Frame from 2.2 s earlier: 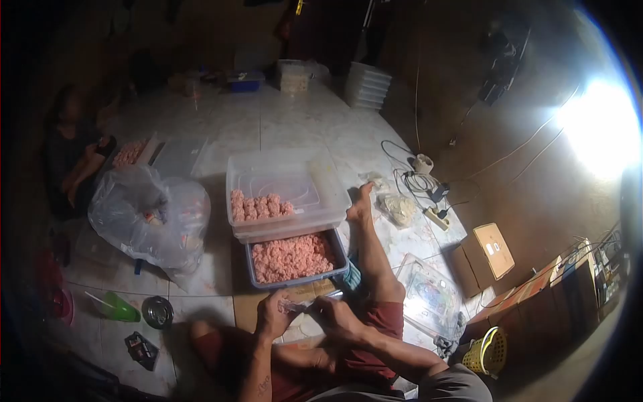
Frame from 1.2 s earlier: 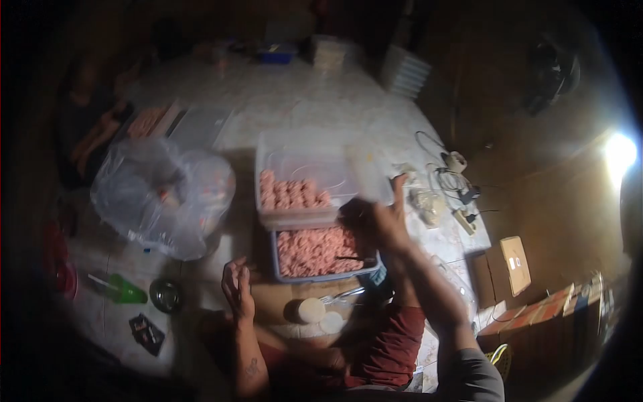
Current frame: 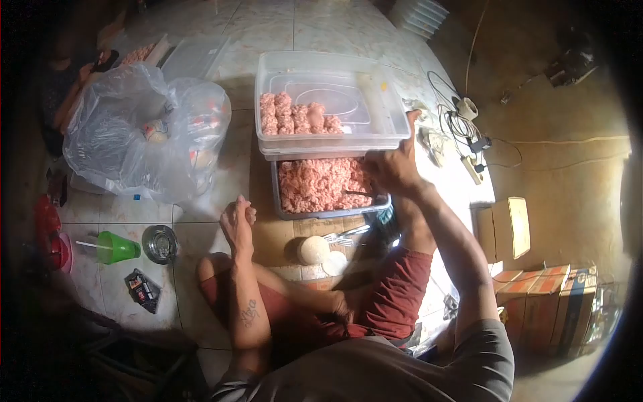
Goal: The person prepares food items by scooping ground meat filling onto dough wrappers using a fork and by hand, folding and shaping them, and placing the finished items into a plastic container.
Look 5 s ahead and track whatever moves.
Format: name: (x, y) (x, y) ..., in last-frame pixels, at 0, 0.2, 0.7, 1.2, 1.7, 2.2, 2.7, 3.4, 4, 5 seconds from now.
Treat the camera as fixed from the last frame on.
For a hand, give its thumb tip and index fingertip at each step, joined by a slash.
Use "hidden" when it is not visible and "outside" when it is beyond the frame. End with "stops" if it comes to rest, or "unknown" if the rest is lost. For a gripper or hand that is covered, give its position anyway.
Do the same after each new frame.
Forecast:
metal fork: (357, 193) (354, 197) (347, 196) (339, 195) (357, 186) (371, 204) (327, 253) (346, 245) (350, 236) (352, 193)
round wrapper with meat filling: hidden hidden (326, 250) (327, 243) (335, 253) (314, 241) (304, 246) (314, 246) (313, 246) (318, 206)
left hand: (244, 199)/(249, 205) (316, 247)/(306, 244) (342, 270)/(343, 260) (342, 260)/(340, 257) (332, 237)/(341, 238) (284, 216)/(332, 219) (257, 226)/(315, 206) (279, 215)/(331, 226) (295, 217)/(333, 227) (283, 190)/(328, 172)
right hand: (362, 166)/(368, 163) (365, 192)/(370, 191) (370, 174)/(369, 170) (353, 187)/(353, 185) (365, 187)/(367, 188) (377, 212)/(378, 210) (351, 264)/(339, 253) (365, 255)/(356, 247) (368, 249)/(367, 243) (363, 204)/(363, 199)

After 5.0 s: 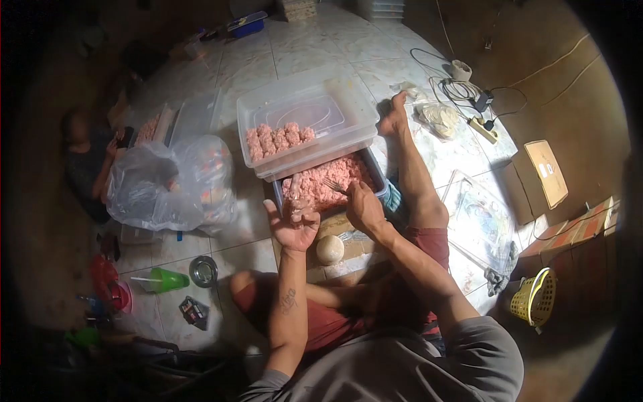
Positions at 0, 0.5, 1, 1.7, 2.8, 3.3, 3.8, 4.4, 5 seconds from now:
metal fork: (338, 188) (347, 188) (334, 220) (328, 228) (324, 223) (333, 218) (324, 244) (345, 234) (336, 245)
round wrapper with meat filling: (298, 206) (306, 209) (316, 228) (316, 234) (310, 231) (303, 232) (304, 236) (332, 248) (301, 236)
left hand: (265, 201)/(300, 176) (271, 201)/(309, 183) (286, 212)/(324, 206) (298, 222)/(316, 208) (277, 220)/(313, 206) (272, 224)/(309, 208) (273, 228)/(303, 214) (302, 229)/(323, 218) (328, 239)/(309, 226)
right hand: (352, 195)/(351, 191) (364, 193)/(362, 188) (356, 225)/(342, 219) (354, 238)/(346, 229) (350, 231)/(339, 220) (354, 227)/(348, 218) (345, 253)/(335, 244) (339, 243)/(339, 238) (343, 248)/(340, 251)

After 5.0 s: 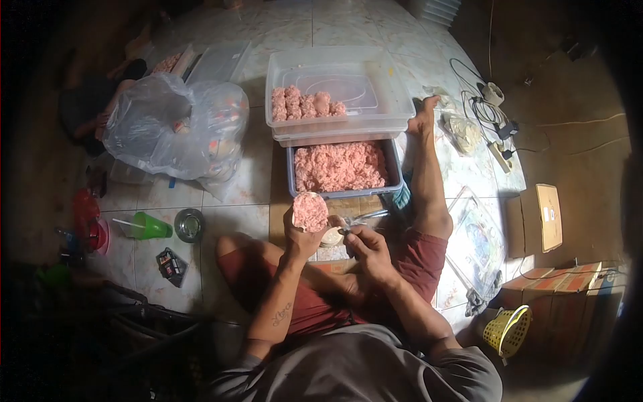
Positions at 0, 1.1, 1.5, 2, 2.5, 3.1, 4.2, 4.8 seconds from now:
metal fork: (344, 230) (355, 229) (342, 243) (343, 241) (353, 241) (348, 232) (348, 223) (339, 227)
round wrapper with meat filling: (309, 212) (307, 218) (320, 224) (322, 218) (321, 222) (328, 223) (315, 227) (324, 222)
left hand: (337, 222)/(321, 204) (337, 222)/(324, 207) (336, 230)/(331, 216) (347, 228)/(330, 207) (348, 233)/(335, 218) (355, 229)/(334, 219) (334, 233)/(324, 226) (343, 234)/(333, 219)
right hand: (350, 235)/(346, 238) (360, 238)/(358, 241) (348, 244)/(341, 243) (349, 248)/(343, 247) (356, 253)/(349, 250) (350, 249)/(344, 243) (357, 239)/(358, 235) (362, 237)/(358, 233)

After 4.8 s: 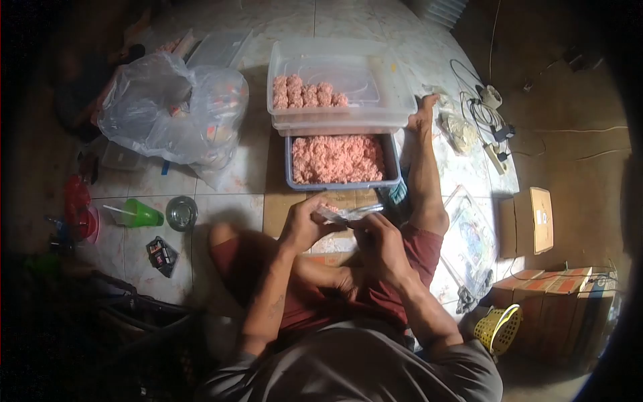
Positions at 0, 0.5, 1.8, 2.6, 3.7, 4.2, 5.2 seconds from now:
metal fork: (339, 218) (336, 227) hidden (335, 211) (357, 214) (358, 213) (367, 180)
round wrapper with meat filling: (323, 213) (321, 221) (295, 220) (313, 207) (297, 208) (305, 209) (323, 196)
left hand: (341, 226)/(332, 210) (336, 222)/(330, 217) (323, 229)/(311, 222) (331, 211)/(323, 203) (324, 214)/(314, 201) (332, 208)/(316, 201) (330, 193)/(328, 179)
right hand: (362, 229)/(358, 225) (360, 235)/(356, 230) (390, 205)/(388, 198) (363, 220)/(358, 213) (373, 230)/(370, 222) (367, 231)/(368, 223) (347, 180)/(349, 157)

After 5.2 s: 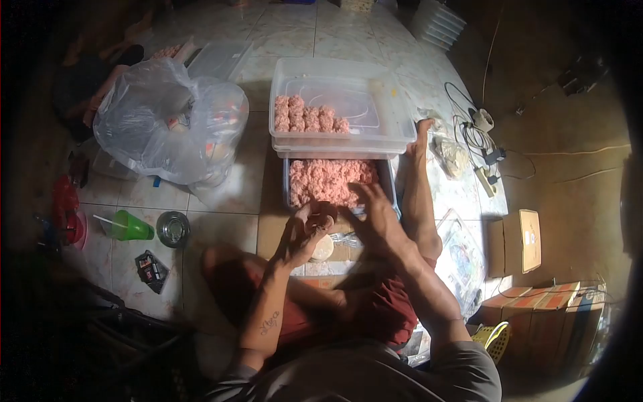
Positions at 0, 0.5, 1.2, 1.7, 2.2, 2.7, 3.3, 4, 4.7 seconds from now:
metal fork: (363, 205) (367, 189) (367, 189) (367, 189) (367, 189) (367, 189) (367, 189) (350, 176) (334, 192)
round wrapper with meat filling: (320, 221) (316, 168) (310, 103) stops
blue striped cloth: (392, 219) (392, 219) (392, 219) (394, 204) (390, 223) (378, 267) (390, 235) stops
left hand: (334, 223)/(330, 207) (251, 193)/(258, 194) (248, 190)/(255, 192) (321, 237)/(321, 230) (391, 249)/(391, 236) (385, 262)/(390, 244) (328, 247)/(322, 237) (324, 252)/(321, 247) (324, 245)/(319, 245)
right hand: (349, 209)/(352, 186) (315, 86)/(315, 84) (396, 108)/(398, 122) (395, 216)/(400, 209) (398, 230)/(405, 224) (398, 256)/(384, 255) (406, 216)/(409, 214) (360, 174)/(361, 174) (344, 188)/(344, 190)

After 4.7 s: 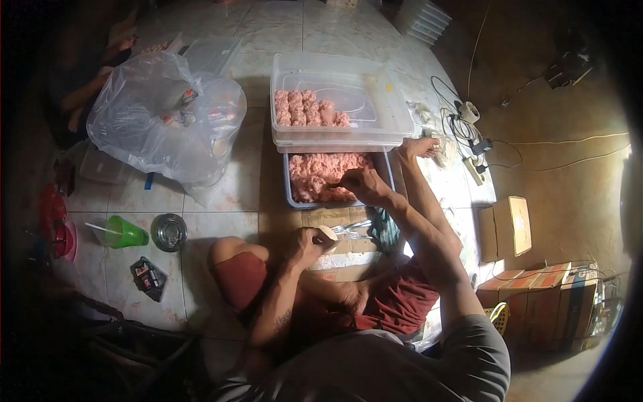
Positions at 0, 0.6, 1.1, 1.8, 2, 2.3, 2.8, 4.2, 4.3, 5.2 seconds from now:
metal fork: (335, 185) (375, 197) (345, 220) (338, 235) (347, 225) (369, 206) (377, 188) (417, 207) (417, 207) (377, 176)
round wrapper with meat filling: (328, 233) (335, 219) (324, 214) (310, 227) (318, 227) (324, 226) (326, 263) (317, 259) (320, 261) (336, 242)
left hand: (329, 238)/(323, 238) (285, 208)/(332, 201) (284, 201)/(332, 187) (281, 214)/(316, 209) (320, 212)/(322, 216) (340, 219)/(331, 208) (326, 242)/(330, 249) (323, 242)/(328, 242) (323, 240)/(329, 242) (303, 216)/(344, 205)
right hand: (347, 181)/(346, 183) (384, 205)/(384, 201) (371, 236)/(365, 226) (367, 243)/(363, 239) (371, 242)/(366, 232) (394, 225)/(393, 217) (386, 195)/(386, 196) (479, 146)/(493, 134) (492, 145)/(494, 150) (384, 179)/(383, 179)

